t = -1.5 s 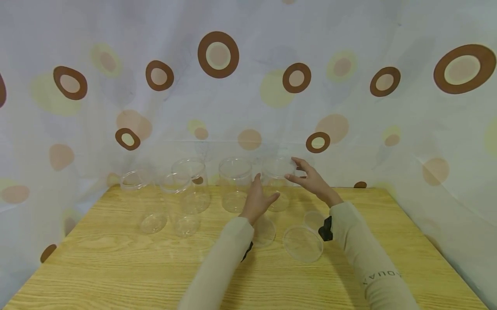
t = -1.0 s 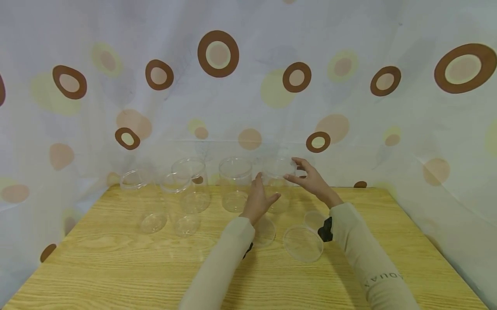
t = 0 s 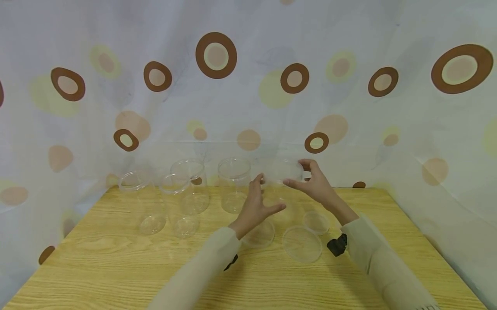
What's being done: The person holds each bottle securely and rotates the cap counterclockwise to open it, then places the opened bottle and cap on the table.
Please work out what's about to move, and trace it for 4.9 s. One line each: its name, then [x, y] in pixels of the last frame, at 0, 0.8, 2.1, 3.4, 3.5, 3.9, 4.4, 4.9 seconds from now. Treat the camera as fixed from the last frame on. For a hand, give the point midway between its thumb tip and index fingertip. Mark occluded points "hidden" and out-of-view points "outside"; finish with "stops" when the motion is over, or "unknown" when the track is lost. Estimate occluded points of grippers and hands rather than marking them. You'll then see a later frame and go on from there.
clear plastic jar: [280, 193] [278, 205] [273, 209] [271, 210] stops
clear round plastic lid: [283, 171] [286, 182] [282, 187] [278, 186] [278, 187] [280, 189] [278, 187] [280, 191]
left hand: [278, 187] [278, 197] [277, 201] [276, 201] [277, 201] stops
right hand: [296, 169] [295, 179] [290, 183] [286, 184] [287, 185] stops

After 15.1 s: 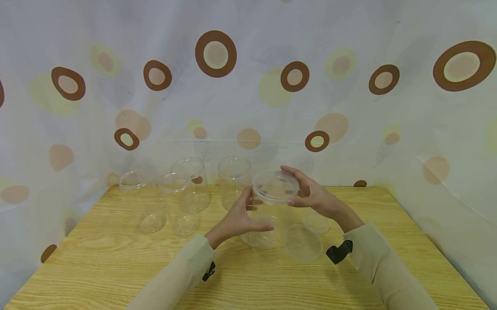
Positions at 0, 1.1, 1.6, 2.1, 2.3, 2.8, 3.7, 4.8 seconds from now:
clear plastic jar: [268, 211] [268, 211] [268, 212] [257, 210] [246, 211] [227, 218] [218, 226] [216, 225]
clear round plastic lid: [276, 186] [278, 186] [285, 177] [304, 168] [307, 169] [297, 185] [293, 200] [285, 206]
left hand: [272, 202] [273, 202] [273, 204] [259, 201] [249, 201] [228, 208] [220, 217] [217, 217]
right hand: [288, 183] [287, 181] [293, 174] [310, 166] [312, 168] [303, 180] [294, 194] [282, 203]

